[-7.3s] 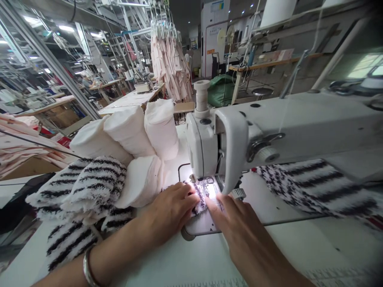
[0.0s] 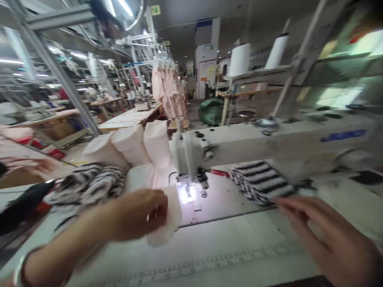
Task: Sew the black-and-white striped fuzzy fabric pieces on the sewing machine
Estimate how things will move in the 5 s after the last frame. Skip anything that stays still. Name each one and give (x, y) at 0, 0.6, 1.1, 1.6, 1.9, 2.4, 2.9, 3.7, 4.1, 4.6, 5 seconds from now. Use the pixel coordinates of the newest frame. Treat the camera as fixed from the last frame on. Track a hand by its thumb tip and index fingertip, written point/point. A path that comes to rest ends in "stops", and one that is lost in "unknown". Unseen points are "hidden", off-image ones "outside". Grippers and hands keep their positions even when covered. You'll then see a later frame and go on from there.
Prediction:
black-and-white striped fuzzy piece: (266, 180) (254, 214) (183, 219) (178, 226) (179, 233) (179, 237) (181, 232) (185, 218) (183, 215) (183, 216) (182, 212)
thin white lining piece: (166, 215) (181, 220) hidden hidden hidden hidden hidden hidden hidden hidden hidden
left hand: (159, 215)/(161, 219) (238, 214)/(254, 220) (178, 208)/(177, 209) (171, 210)/(171, 210) (177, 207)/(171, 209) (176, 206)/(174, 209) (174, 204)/(176, 200) (177, 211)/(189, 197) (173, 218)/(177, 219) (172, 220)/(175, 225) (180, 227)/(188, 228)
right hand: (288, 206)/(280, 194) (271, 213)/(264, 215) (196, 219)/(191, 208) (193, 226)/(186, 215) (194, 232)/(184, 221) (198, 236)/(186, 217) (201, 228)/(189, 213) (202, 217)/(188, 201) (206, 211)/(191, 212) (205, 213)/(193, 216) (199, 252)/(187, 237)

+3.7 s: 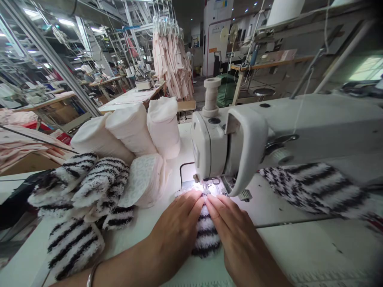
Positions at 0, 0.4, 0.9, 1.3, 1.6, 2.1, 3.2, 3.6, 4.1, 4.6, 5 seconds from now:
black-and-white striped fuzzy piece: (203, 224) (201, 222) (201, 223) (200, 218) (199, 207) (192, 187) (194, 201) (190, 207) (202, 208) (205, 206) (199, 203)
left hand: (193, 216)/(209, 200) (190, 229)/(195, 230) (189, 231)/(192, 236) (201, 243)/(211, 244) (200, 228)/(208, 227) (193, 207)/(206, 203) (188, 203)/(199, 200) (187, 204)/(202, 200) (193, 211)/(203, 200) (201, 212)/(206, 204) (201, 216)/(205, 219)
right hand: (227, 226)/(206, 203) (233, 220)/(212, 220) (233, 223)/(215, 225) (229, 277)/(208, 251) (222, 260)/(205, 232) (230, 231)/(203, 208) (233, 224)/(207, 203) (227, 234)/(201, 207) (240, 214)/(209, 200) (242, 213)/(211, 203) (258, 236)/(220, 210)

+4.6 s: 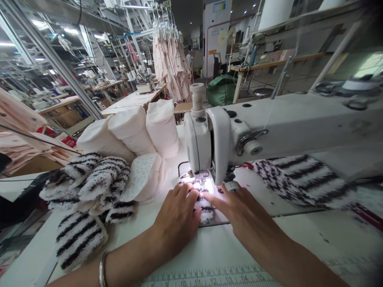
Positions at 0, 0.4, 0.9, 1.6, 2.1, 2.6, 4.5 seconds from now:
black-and-white striped fuzzy piece: (200, 202) (195, 199) (193, 196) (187, 181) (183, 171) (181, 168) outside
left hand: (196, 207)/(201, 199) (196, 209)/(200, 212) (193, 219)/(202, 216) (195, 203)/(203, 197) (185, 191)/(190, 191) (186, 183)/(190, 187) (169, 283)/(188, 268)
right hand: (234, 206)/(206, 198) (249, 228)/(214, 204) (230, 240)/(202, 213) (226, 210)/(203, 196) (242, 227)/(207, 200) (243, 228)/(211, 207) (165, 234)/(177, 244)

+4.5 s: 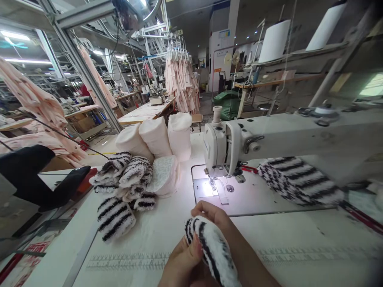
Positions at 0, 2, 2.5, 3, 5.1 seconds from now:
pile of striped fuzzy pieces: (123, 188) (123, 188) (123, 188) (123, 188) outside

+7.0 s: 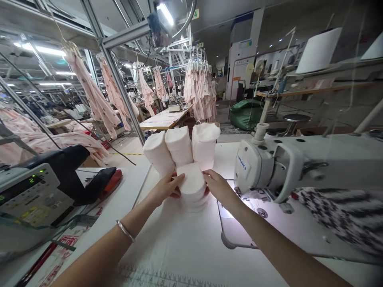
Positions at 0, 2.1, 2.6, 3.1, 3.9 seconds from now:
thin white lining piece: hidden hidden (197, 177) (245, 242) hidden
black-and-white striped fuzzy piece: hidden hidden hidden (371, 211) outside
right hand: (198, 175)/(200, 173) outside unknown

